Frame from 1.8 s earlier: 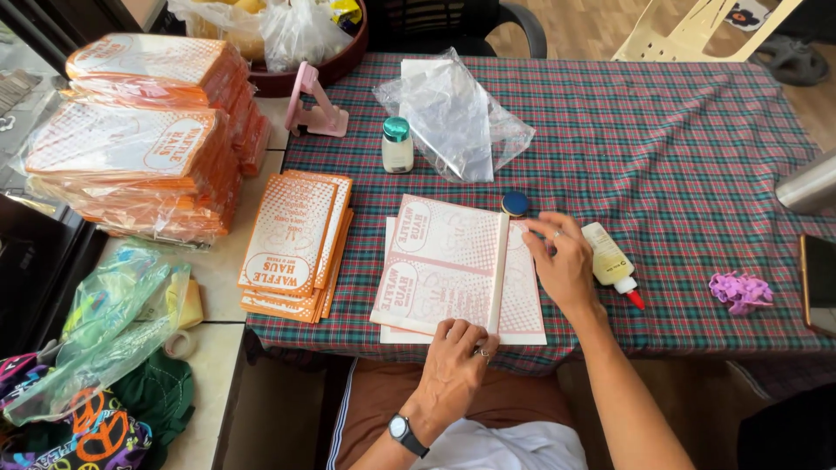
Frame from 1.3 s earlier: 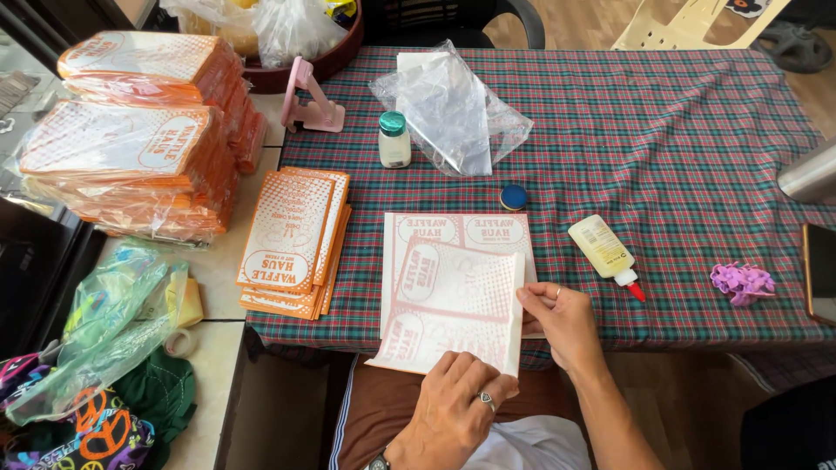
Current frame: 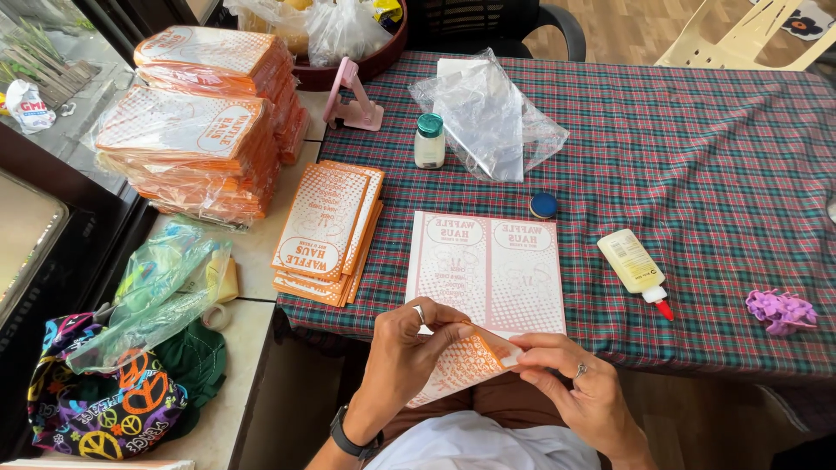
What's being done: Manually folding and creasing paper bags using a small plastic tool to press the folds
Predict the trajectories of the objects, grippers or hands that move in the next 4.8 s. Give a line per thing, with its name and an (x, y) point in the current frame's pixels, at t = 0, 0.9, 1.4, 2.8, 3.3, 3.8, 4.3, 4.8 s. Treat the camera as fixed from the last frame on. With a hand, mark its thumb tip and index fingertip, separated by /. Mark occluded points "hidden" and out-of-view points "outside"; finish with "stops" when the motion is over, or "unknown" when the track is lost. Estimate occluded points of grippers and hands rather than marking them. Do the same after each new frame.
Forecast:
orange and white Waffle Haus paper bag: (460, 364) (458, 382) (457, 383) (461, 385) (517, 230) (487, 267) stops
left hand: (469, 328)/(455, 333) (464, 336)/(457, 335) (468, 347)/(461, 341) (463, 337)/(457, 341) (477, 294)/(487, 284) (451, 323)/(461, 320) (464, 312)/(458, 317) (461, 313)/(466, 303)
right hand: (525, 373)/(520, 362) (528, 380)/(528, 380) (535, 386)/(529, 383) (526, 380)/(529, 368) (565, 305)/(561, 303) (536, 320)/(508, 320) (529, 320)/(505, 321) (522, 306)/(509, 309)

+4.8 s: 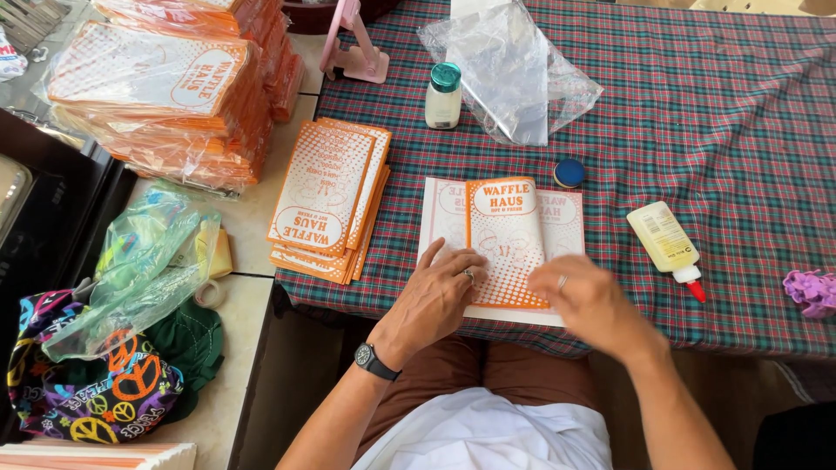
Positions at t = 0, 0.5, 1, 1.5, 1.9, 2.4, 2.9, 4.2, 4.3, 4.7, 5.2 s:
round blue plastic creasing tool: (568, 172) (554, 229) (594, 299) (543, 208) (521, 234) (534, 301) (629, 292) (635, 286) (635, 286) (635, 286) hidden
orange and white Waffle Haus paper bag: (506, 243) (508, 243) (505, 242) (508, 242) (503, 243) (504, 242) (508, 264) (331, 192) stops
stack of flat printed paper sheets: (503, 252) (503, 252) (503, 252) (503, 252) (503, 252) (503, 252) (503, 252) (510, 250) (509, 251) (508, 251) (535, 241)
left hand: (476, 292)/(482, 282) (477, 294)/(481, 279) (476, 290)/(491, 287) (480, 289)/(475, 310) (468, 289)/(487, 244) (466, 285)/(485, 257) (482, 324)/(499, 305) (438, 258)/(416, 276) (444, 259)/(421, 272) (432, 252)/(431, 235) (433, 250)/(440, 238)
right hand: (544, 287)/(529, 290) (541, 236)/(548, 227) (576, 303)/(585, 287) (524, 213)/(534, 199) (506, 242)/(513, 228) (518, 304)/(526, 289) (618, 287)/(626, 277) (601, 304)/(592, 284) (597, 304)/(597, 279) (578, 304)/(593, 276) (594, 272)/(604, 244)

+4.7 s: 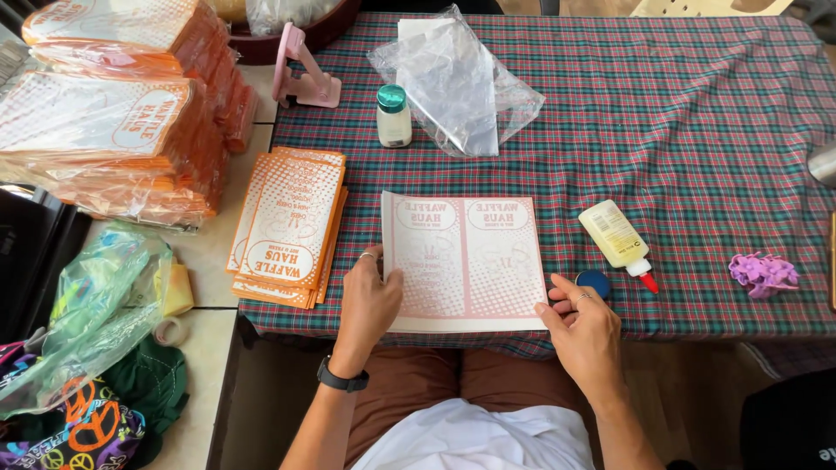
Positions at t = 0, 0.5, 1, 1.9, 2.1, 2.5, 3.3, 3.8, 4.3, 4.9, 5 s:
stack of flat printed paper sheets: (464, 262) (483, 251) (488, 245) (487, 253) (488, 250) (494, 257) (489, 250) stops
left hand: (394, 269)/(393, 253) (391, 268)/(397, 256) (424, 275)/(426, 273) (434, 272)/(424, 248) (438, 276)/(424, 246) (437, 269)/(426, 250) (436, 270)/(427, 242) (436, 268)/(428, 241) (433, 267)/(425, 238) (435, 265)/(428, 264) (436, 268)/(429, 264)
right hand: (541, 307)/(553, 278) (549, 275)/(557, 247) (530, 283)/(543, 274) (521, 282)/(544, 259) (522, 283)/(545, 259) (530, 278)/(549, 255) (523, 277)/(549, 245) (523, 276)/(548, 249) (522, 278)/(546, 250) stops

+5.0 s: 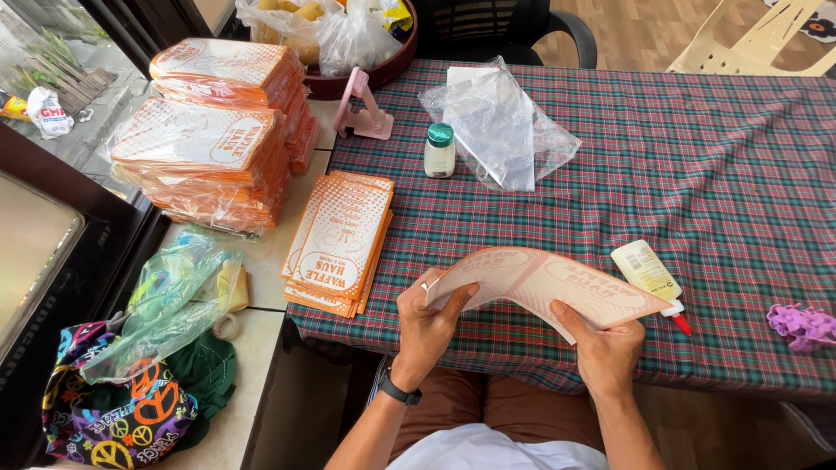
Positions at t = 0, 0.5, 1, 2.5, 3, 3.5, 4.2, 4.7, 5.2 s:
stack of flat printed paper sheets: (525, 275) (523, 274) (520, 278) (492, 296) (520, 276) (506, 266) stops
left hand: (474, 286)/(467, 283) (477, 286)/(466, 271) (471, 278)/(462, 264) (458, 288)/(451, 281) (463, 292)/(470, 285) (466, 285)/(462, 277) (459, 273)/(453, 268) stops
right hand: (555, 305)/(577, 286) (552, 305)/(571, 282) (578, 312)/(590, 303) (563, 314)/(570, 308) (550, 315)/(565, 292) (539, 287)/(553, 275) (536, 282)/(552, 272) (537, 280)/(552, 272) (547, 296)/(560, 284)

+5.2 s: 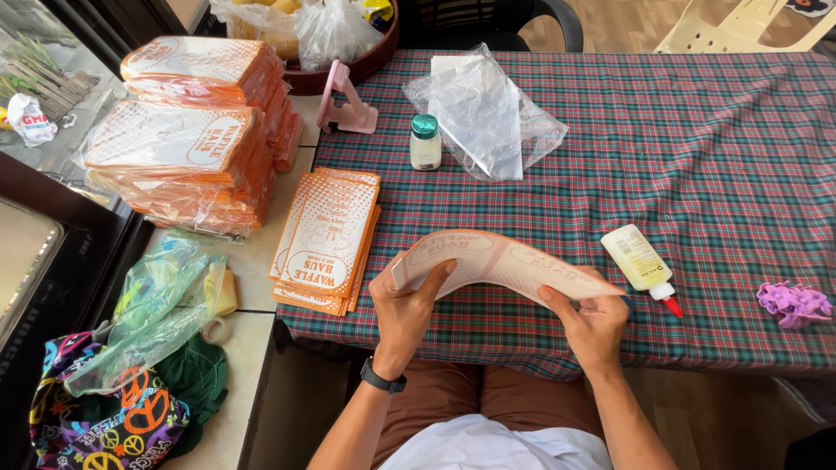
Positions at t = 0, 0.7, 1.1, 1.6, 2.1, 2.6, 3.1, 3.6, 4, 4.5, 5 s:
stack of flat printed paper sheets: (494, 260) (489, 279) (492, 277) (494, 275) (490, 280) stops
left hand: (449, 263)/(441, 267) (482, 312)/(477, 293) (495, 342)/(493, 334) (488, 336)/(488, 341) (490, 338)/(479, 344) (489, 341)/(481, 341) (485, 343)/(480, 340) (483, 345)/(470, 344) (485, 341)/(478, 339) (478, 343)/(477, 337) (476, 348)/(478, 336)
right hand: (540, 286)/(552, 274) (537, 296)/(550, 291) (544, 297)/(553, 292) (545, 293)/(559, 295) (531, 316)/(532, 306) (505, 339)/(503, 332) stops

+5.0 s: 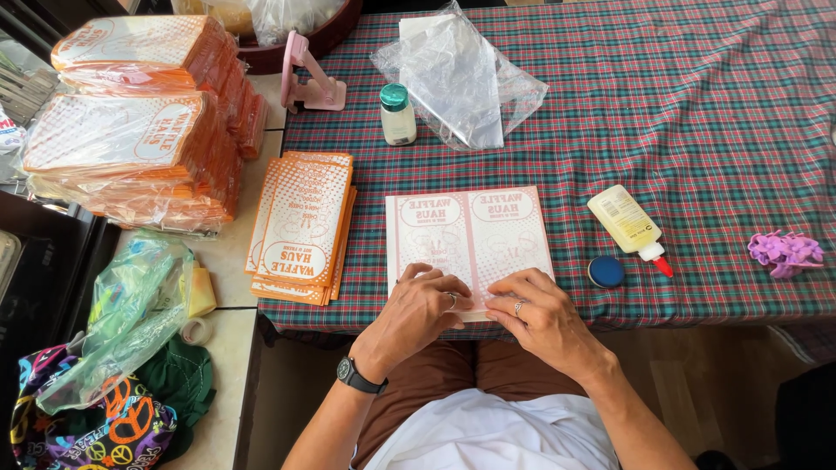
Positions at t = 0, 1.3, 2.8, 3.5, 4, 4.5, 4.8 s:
left hand: (461, 325)/(462, 312) (466, 312)/(464, 310) (402, 323)/(397, 316) (403, 302)/(394, 310) (405, 303)/(394, 312) (410, 315)/(423, 320) (419, 342)/(422, 325)
right hand: (489, 311)/(488, 310) (484, 314)/(483, 304) (471, 311)/(474, 311) (475, 302)/(476, 303) stops

